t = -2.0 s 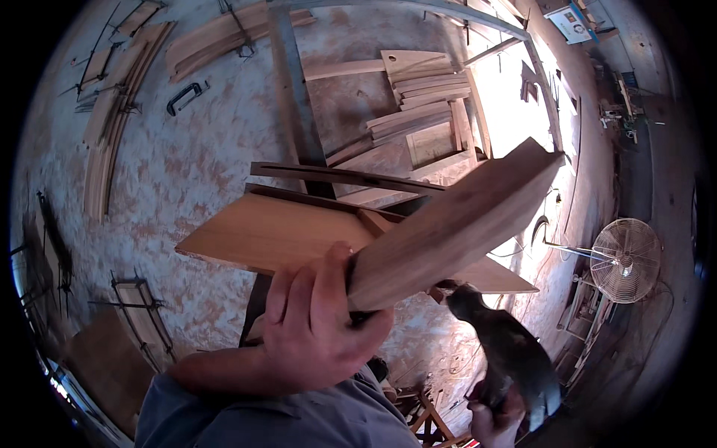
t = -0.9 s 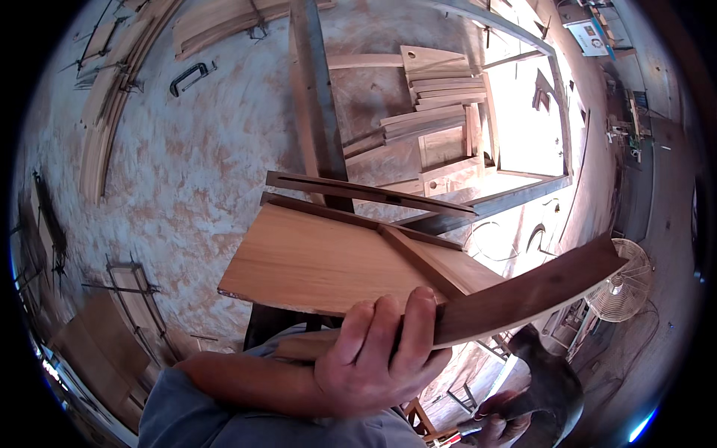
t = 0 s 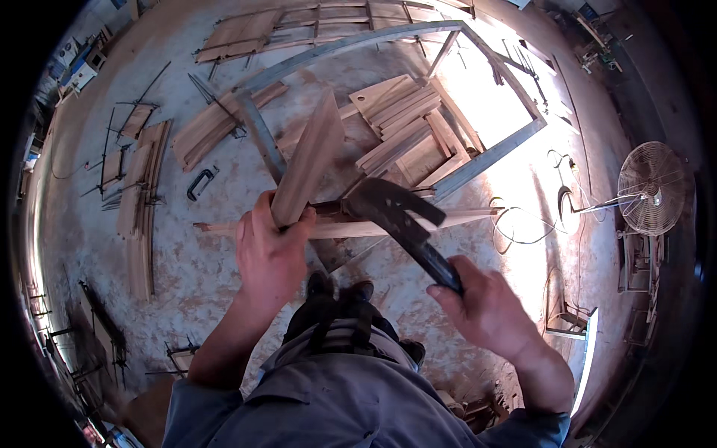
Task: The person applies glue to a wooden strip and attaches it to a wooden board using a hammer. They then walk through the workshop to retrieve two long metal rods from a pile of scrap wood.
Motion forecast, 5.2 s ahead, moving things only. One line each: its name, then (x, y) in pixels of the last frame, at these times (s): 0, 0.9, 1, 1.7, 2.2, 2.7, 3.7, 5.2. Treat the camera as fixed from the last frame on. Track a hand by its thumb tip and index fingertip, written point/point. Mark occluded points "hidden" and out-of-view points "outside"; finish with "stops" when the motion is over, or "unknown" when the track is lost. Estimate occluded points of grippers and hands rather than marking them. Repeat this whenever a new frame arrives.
claw hammer: (412, 237) (480, 211) (471, 190) (482, 217) (481, 223) (462, 212) (413, 184) (447, 245)
wide wooden panel: (347, 228) (340, 237) (334, 234) (324, 240) (333, 225) (329, 227) (338, 208) (353, 208)
short grooved wooden strip: (297, 185) (303, 213) (296, 209) (241, 107) (252, 103) stops
long slotted wooden rail: (330, 207) (330, 207) (330, 207) (330, 207) (330, 207) (358, 169) (373, 159) (370, 187)
left hand: (294, 230)/(308, 213) (296, 252)/(310, 235) (296, 255)/(310, 238) (248, 112)/(241, 103) (303, 148)/(306, 136) (325, 186)/(323, 178) (311, 194)/(321, 141) (312, 196)/(332, 154)
right hand: (436, 293)/(451, 274) (448, 260)/(461, 240) (430, 240)/(437, 222) (425, 228)/(428, 222) (409, 212)/(427, 212) (407, 214)/(421, 208) (401, 197)/(422, 185) (423, 269)/(429, 271)

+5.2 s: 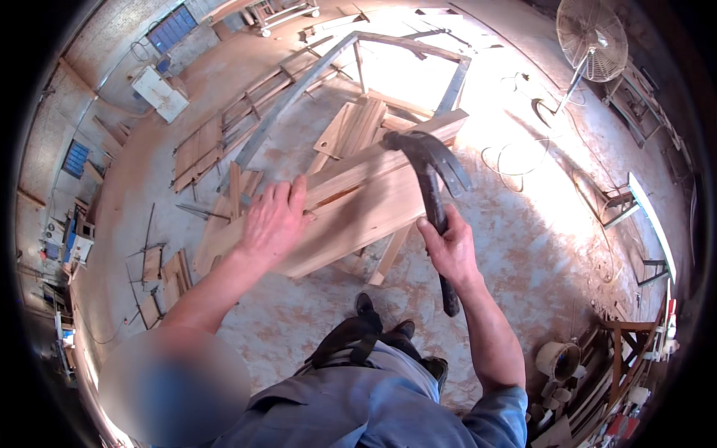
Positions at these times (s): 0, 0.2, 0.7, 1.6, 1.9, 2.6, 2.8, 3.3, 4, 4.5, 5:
claw hammer: (429, 190) (438, 226) (428, 227) (468, 204) (481, 118) (468, 123) (458, 125) (406, 150) (382, 165) (378, 164) (364, 169)
wide wooden panel: (353, 218) (352, 218) (365, 217) (383, 212) (388, 212) (366, 218) (351, 222) (349, 223) (345, 228) (344, 227) (339, 231)
long slotted wooden rail: (336, 181) (341, 171) (371, 159) (398, 151) (397, 154) (357, 178) (332, 188) (330, 189) (326, 193) stops
left hand: (306, 217)/(300, 177) (306, 211)/(297, 173) (363, 182)/(348, 153) (392, 176)/(378, 147) (395, 176)/(381, 149) (334, 205)/(320, 172) (297, 235)/(280, 204) stops
right hand: (423, 221)/(432, 221) (430, 245)/(438, 242) (423, 249)/(430, 246) (472, 231)/(478, 225) (502, 155)/(510, 158) (487, 150)/(500, 157) (481, 154)/(498, 161) (441, 176)/(467, 180) (415, 191)/(442, 190) (411, 188)/(438, 186) (400, 188)/(428, 184)

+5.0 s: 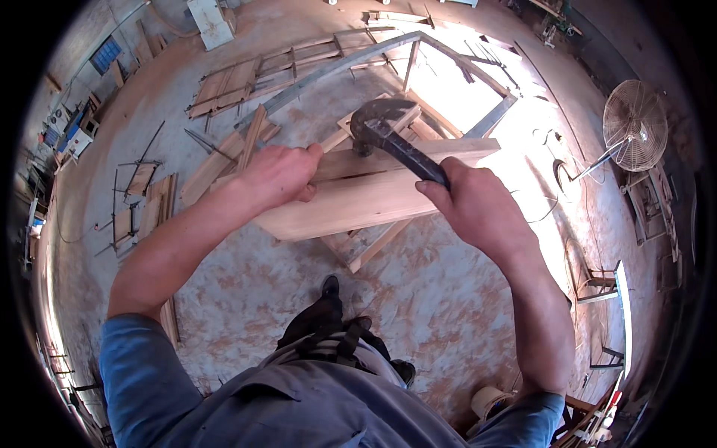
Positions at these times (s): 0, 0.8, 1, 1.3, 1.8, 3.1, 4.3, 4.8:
claw hammer: (403, 150) (402, 155) (416, 107) (397, 141) (419, 118) (426, 345) (412, 333) (485, 300)
wide wooden panel: (350, 202) (349, 203) (347, 200) (349, 199) (355, 200) (360, 176) (363, 227) (342, 214)
long slotted wooden rail: (347, 164) (346, 162) (346, 160) (346, 160) (355, 161) (358, 117) (361, 164) (337, 166)
left hand: (308, 189)/(304, 162) (309, 190)/(307, 157) (307, 187)/(306, 158) (304, 187)/(305, 161) (308, 188)/(308, 161) (344, 126)/(328, 118) (338, 169)/(333, 156) (358, 266)/(349, 242)
right hand: (431, 179)/(454, 186) (425, 191)/(449, 193) (431, 163)/(456, 174) (422, 178)/(447, 180) (433, 177)/(459, 186) (420, 352)/(417, 363) (407, 340)/(403, 351) (486, 308)/(481, 315)

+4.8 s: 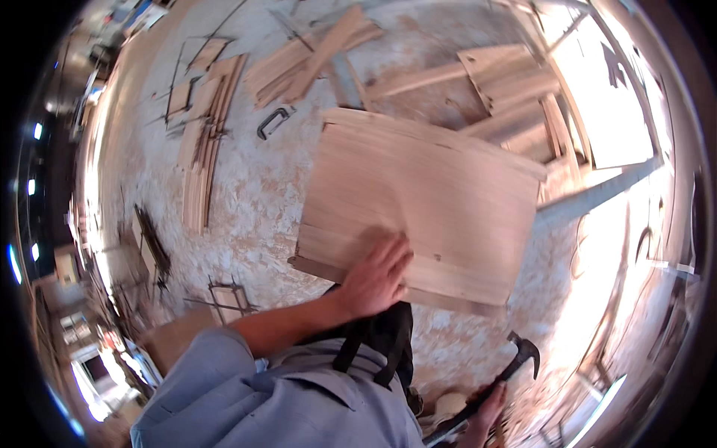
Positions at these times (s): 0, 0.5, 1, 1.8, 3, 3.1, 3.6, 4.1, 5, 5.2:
claw hammer: (506, 372) (543, 347) (545, 346) (520, 339) (525, 339) (527, 338) (540, 334) (541, 336) (558, 338) (538, 332)
wide wooden panel: (417, 207) (400, 205) (390, 211) (431, 215) (421, 209) (420, 209) (402, 203) (403, 202) (403, 197) (400, 196)
long slotted wooden rail: (437, 134) (423, 136) (405, 132) (441, 134) (434, 127) (442, 129) (424, 125) (422, 125) (423, 120) (421, 118)
left hand: (404, 287)/(408, 254) (390, 299)/(392, 263) (385, 290)/(392, 264) (369, 270)/(385, 255) (382, 277)/(391, 258) (384, 277)/(393, 258) (401, 279)/(407, 256) (403, 280)/(409, 255) (410, 274)/(412, 250) (406, 272)/(407, 247)
right hand: (502, 382)/(492, 383) (548, 350)/(535, 355) (550, 346)/(536, 352) (524, 348)/(510, 353) (529, 347)/(517, 355) (531, 345)/(518, 353) (548, 333)/(534, 340) (551, 336)/(537, 344) (557, 338)/(545, 346) (545, 335)/(533, 345)

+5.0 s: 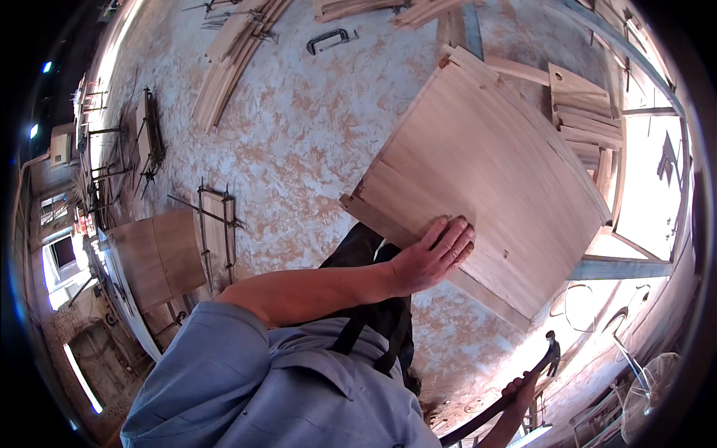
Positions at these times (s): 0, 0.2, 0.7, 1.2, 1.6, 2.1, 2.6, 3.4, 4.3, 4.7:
claw hammer: (536, 372) (524, 359) (525, 363) (513, 353) (509, 350) (512, 361) (548, 335) (597, 273) (557, 258) (500, 217)
wide wooden panel: (482, 185) (478, 181) (483, 185) (460, 173) (446, 166) (448, 167) (474, 186) (471, 190) (485, 186) (489, 193)
long slotted wooden rail: (538, 123) (536, 120) (536, 125) (521, 111) (519, 111) (523, 109) (534, 136) (524, 136) (539, 127) (544, 140)
left hand: (455, 265)/(469, 242) (452, 261)/(465, 237) (426, 227)/(442, 185) (397, 105)/(385, 107) (383, 98)/(379, 101) (388, 99)/(378, 100) (427, 278)/(462, 242) (441, 279)/(470, 256) (414, 263)/(429, 241) (385, 42)/(376, 18)
right hand: (535, 371)/(522, 373) (529, 365)/(514, 369) (522, 371)/(509, 377) (512, 361)/(499, 364) (510, 357)/(496, 362) (508, 368)/(496, 369) (545, 342)/(532, 343) (596, 282)/(585, 290) (529, 278)/(530, 276) (484, 237)/(499, 240)

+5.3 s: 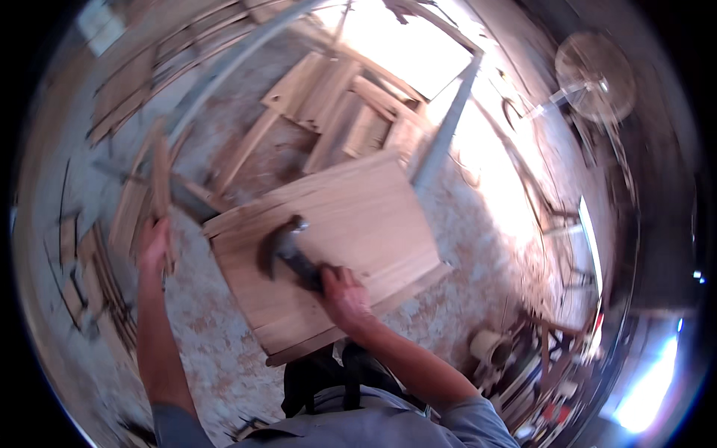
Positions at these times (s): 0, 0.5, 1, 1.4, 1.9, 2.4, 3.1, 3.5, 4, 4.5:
claw hammer: (303, 267) (359, 313) hidden hidden hidden hidden hidden hidden hidden hidden
short grooved wooden strip: (160, 196) (260, 312) (498, 388) (526, 397) (537, 411) (532, 421) (537, 423) stops
thin glue brush: hidden hidden hidden (518, 441) (518, 441) (516, 440) (517, 443) (523, 447) outside outside
left hand: (170, 218)/(165, 214) (255, 336)/(249, 310) (486, 393)/(484, 381) (520, 396)/(518, 390) (535, 412)/(534, 406) (532, 422)/(530, 416) stops
right hand: (319, 293)/(326, 269) (396, 353)/(401, 341) (473, 419)/(468, 417) outside/(493, 446) outside/(508, 447) (514, 440)/(512, 439) (514, 445)/(512, 443) outside outside outside/(536, 447)

